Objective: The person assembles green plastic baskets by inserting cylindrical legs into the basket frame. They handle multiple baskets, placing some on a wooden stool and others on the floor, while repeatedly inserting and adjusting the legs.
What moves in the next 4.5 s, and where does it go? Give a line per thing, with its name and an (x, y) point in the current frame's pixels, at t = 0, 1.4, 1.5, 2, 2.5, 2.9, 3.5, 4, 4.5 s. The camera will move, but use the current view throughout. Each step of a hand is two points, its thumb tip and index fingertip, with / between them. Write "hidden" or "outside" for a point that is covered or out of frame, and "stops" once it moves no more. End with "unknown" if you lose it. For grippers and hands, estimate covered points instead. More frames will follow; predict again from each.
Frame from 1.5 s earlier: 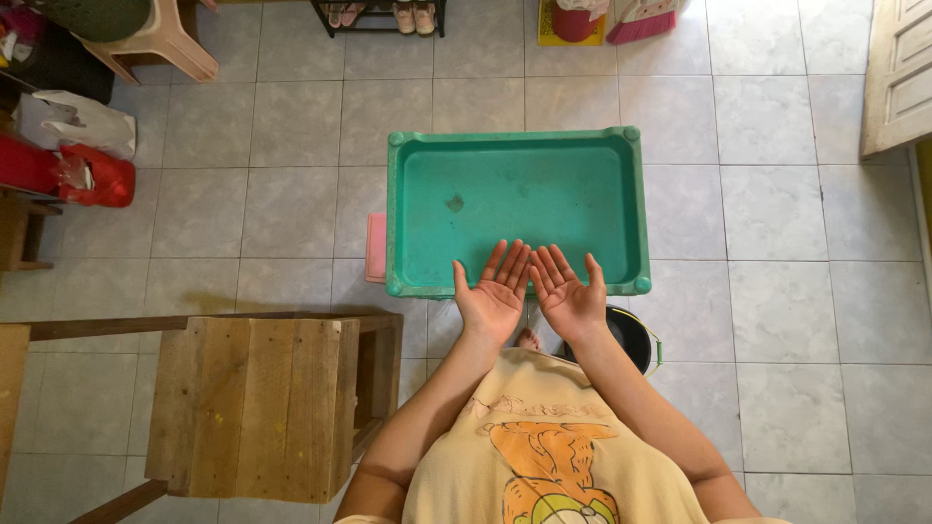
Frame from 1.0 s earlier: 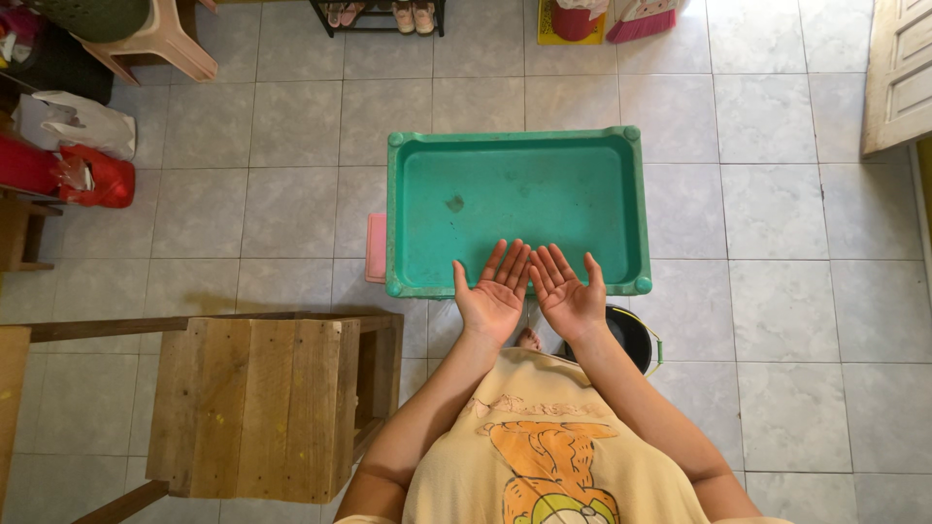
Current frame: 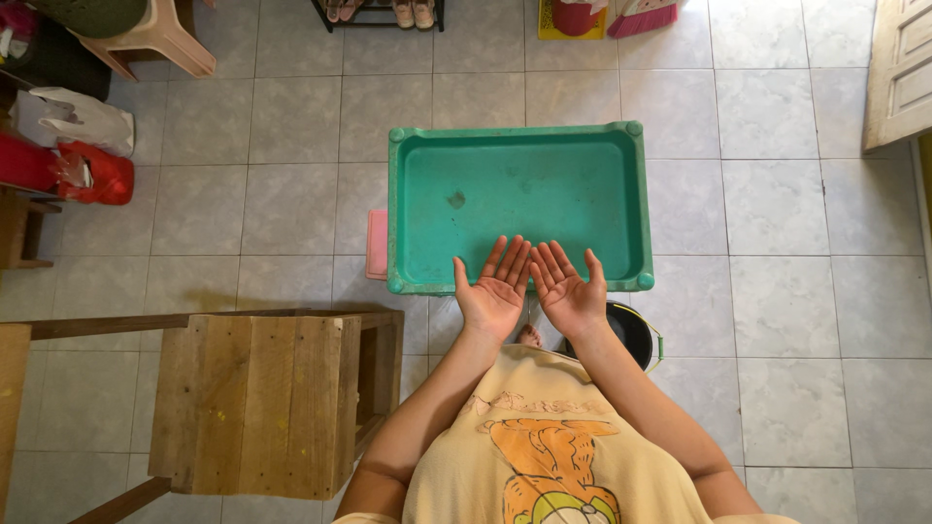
green plastic tray: (520, 208) (520, 208) (520, 208) (520, 208) (511, 213) (507, 216) (504, 213) (501, 216) (546, 218)
left hand: (453, 255)/(504, 237) (554, 263)/(562, 278) (571, 264)/(579, 276) (612, 271)/(612, 268) (624, 327)/(613, 319) (618, 305)/(612, 296) (615, 303)/(611, 290) (506, 291)/(500, 290) (439, 295)/(420, 276)
right hand: (590, 250)/(553, 244) (602, 282)/(593, 276) (610, 283)/(604, 274) (630, 276)/(631, 262) (620, 272)/(625, 278) (620, 274)/(632, 286) (618, 272)/(633, 282) (616, 270)/(632, 265) (460, 303)/(451, 275)

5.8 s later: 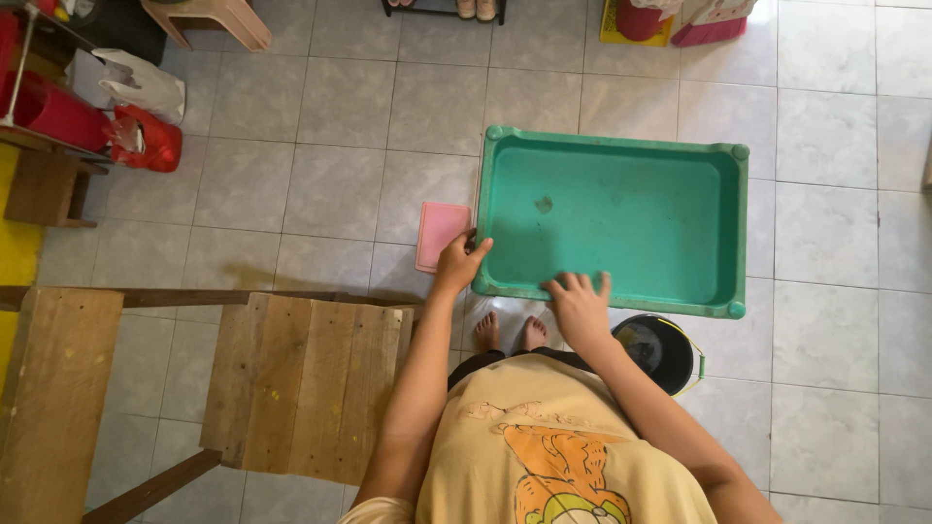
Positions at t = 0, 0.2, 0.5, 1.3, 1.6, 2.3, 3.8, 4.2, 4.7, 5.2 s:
green plastic tray: (612, 221) (621, 224) (629, 209) (643, 208) (635, 201) (626, 205) (623, 203) (628, 198) (637, 199) (627, 200)
green plastic basket rack with legs: hidden hidden (500, 247) (528, 281) (551, 306) (525, 251) stops
left hand: (490, 243)/(476, 234) (497, 248)/(485, 238) (520, 265)/(499, 261) (512, 214)/(495, 194) (521, 264)/(496, 247) (519, 313)/(521, 290) (506, 279)/(516, 263) (543, 263)/(528, 255) (510, 265)/(520, 264) (518, 311)/(520, 294)
right hand: (547, 302)/(542, 282) (574, 308)/(570, 291) (612, 302)/(598, 287) (629, 297)/(693, 284) (667, 285)/(715, 248) (526, 307)/(513, 287) (546, 308)/(557, 267) (674, 308)/(689, 322) (678, 296)/(721, 280) (520, 268)/(547, 236)

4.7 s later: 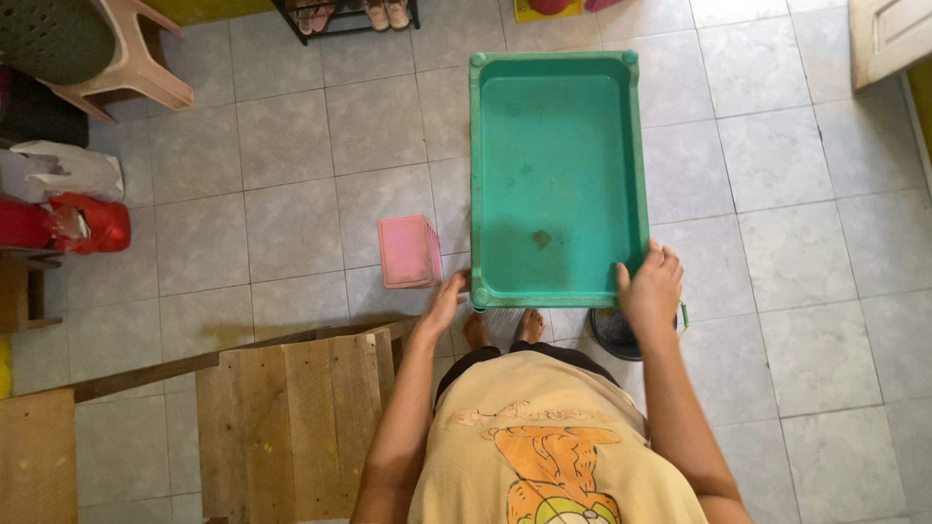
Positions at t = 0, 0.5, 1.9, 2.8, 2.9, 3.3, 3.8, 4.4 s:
green plastic tray: (559, 180) (552, 183) (554, 176) (554, 179) (558, 179) (564, 202) (564, 199) (588, 174)
green plastic basket rack with legs: (469, 264) (469, 264) (481, 258) (487, 281) (490, 287) (494, 286) (505, 293) (523, 254)
left hand: (458, 274)/(471, 268) (479, 316)/(478, 299) (482, 279)/(486, 299) (491, 241)/(491, 252) (497, 244)/(497, 252) (502, 226)/(489, 225) (506, 234)/(497, 238) (549, 227)/(546, 234)
right hand: (621, 266)/(656, 240) (464, 277)/(482, 238) (617, 271)/(616, 272) (508, 335)/(516, 330) (517, 337)/(523, 331) (539, 359)/(539, 337) (524, 346)/(527, 337) (589, 315)/(597, 311)

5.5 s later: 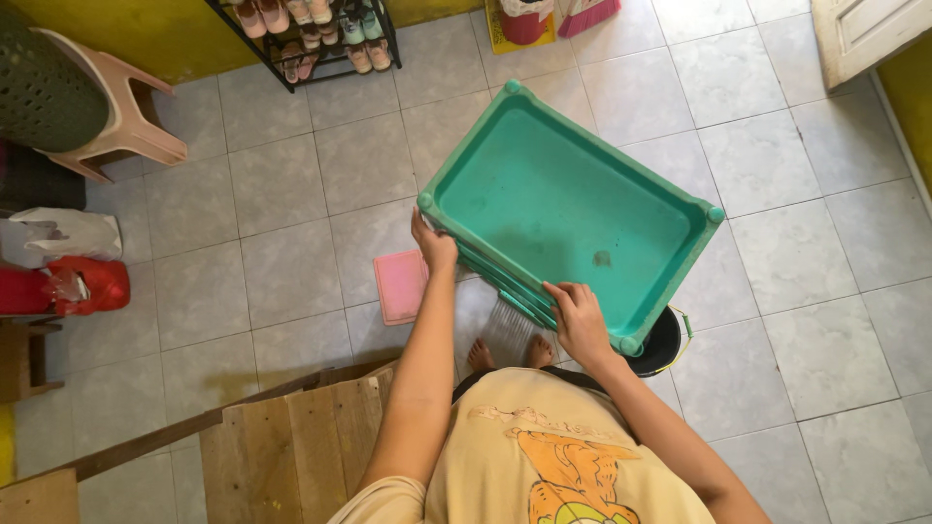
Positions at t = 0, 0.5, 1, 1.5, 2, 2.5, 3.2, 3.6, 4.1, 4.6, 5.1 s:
green plastic tray: (571, 215) (572, 207) (576, 218) (580, 222) (578, 221) (581, 223) (578, 231) (581, 222) (583, 222) (579, 207) (586, 230)
green plastic basket rack with legs: (510, 288) (516, 290) (586, 307) (566, 311) (568, 310) (562, 311) hidden hidden (455, 276) (511, 294) hidden
left hand: (433, 225)/(410, 200) (448, 255)/(435, 243) (479, 318)/(461, 302) (480, 322)/(464, 307) (472, 319)/(465, 305) (473, 314)/(467, 305) (476, 316)/(470, 307) (454, 320)/(463, 304) (478, 327)/(467, 309) (480, 326)/(470, 311) (477, 291)/(460, 278)
right hand: (556, 309)/(548, 284) (595, 300)/(582, 281) (505, 328)/(484, 298) (477, 326)/(453, 315) (468, 332)/(456, 308) (462, 327)/(454, 311) (457, 353)/(465, 345) (482, 310)/(475, 313) (493, 304)/(487, 312) (492, 280)/(470, 292) (520, 307)/(511, 318)

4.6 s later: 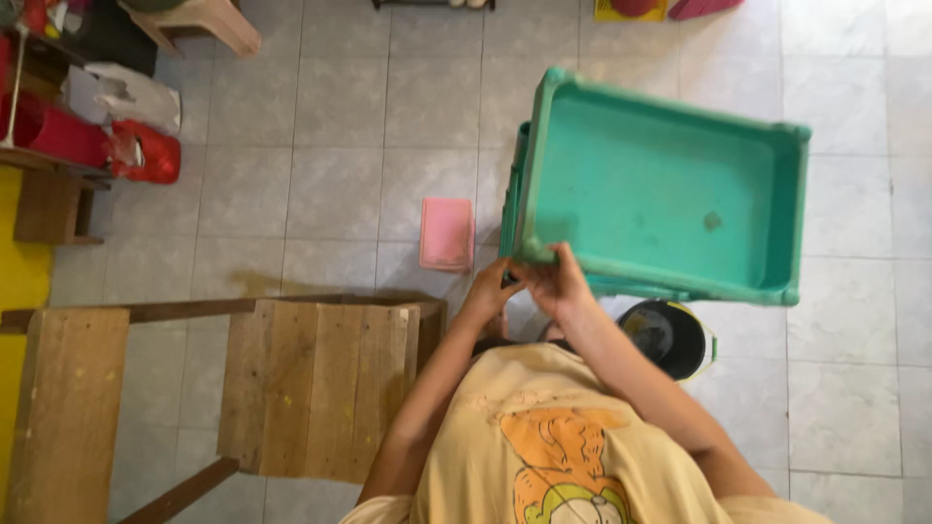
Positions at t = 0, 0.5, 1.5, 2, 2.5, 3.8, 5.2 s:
green plastic tray: (663, 189) (659, 217) (640, 200) (653, 213) (628, 239) (655, 222) (390, 415)
green plastic basket rack with legs: (561, 262) hidden hidden hidden hidden hidden (582, 253)
left hand: (522, 285)/(515, 268) (533, 248)/(516, 233) (688, 277)/(686, 278) (720, 290)/(715, 331) (757, 184)/(754, 164) (702, 241)/(694, 206) (467, 430)/(451, 403)
right hand: (550, 241)/(524, 247) (570, 275)/(554, 286) (796, 245)/(788, 228) (794, 168)/(776, 158) (775, 193)/(765, 179) (788, 208)/(783, 198) (402, 318)/(403, 280)

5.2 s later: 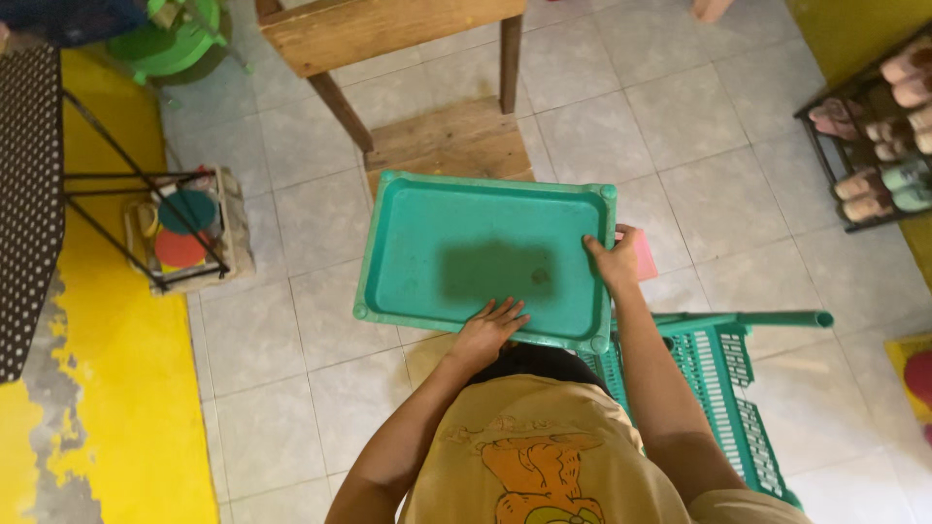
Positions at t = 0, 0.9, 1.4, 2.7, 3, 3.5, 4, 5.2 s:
green plastic tray: (488, 259) (466, 232) (464, 229) (463, 220) (466, 220) (462, 223) (479, 216) (479, 216)
green plastic basket rack with legs: (699, 408) (699, 408) (699, 408) (699, 408) (699, 408) (699, 408) (699, 408) (784, 461)
left hand: (503, 338)/(527, 315) (500, 278)/(507, 259) (470, 285)/(475, 271) (466, 279)/(470, 270) (468, 276)/(470, 269) (467, 285)/(466, 260) (536, 286)/(543, 254) (680, 371)/(702, 357)
right hand: (586, 241)/(618, 229) (529, 281)/(515, 266) (522, 274)/(514, 261) (522, 265)/(511, 253) (519, 271)/(510, 258) (516, 280)/(508, 256) (549, 285)/(555, 259) (690, 369)/(711, 373)

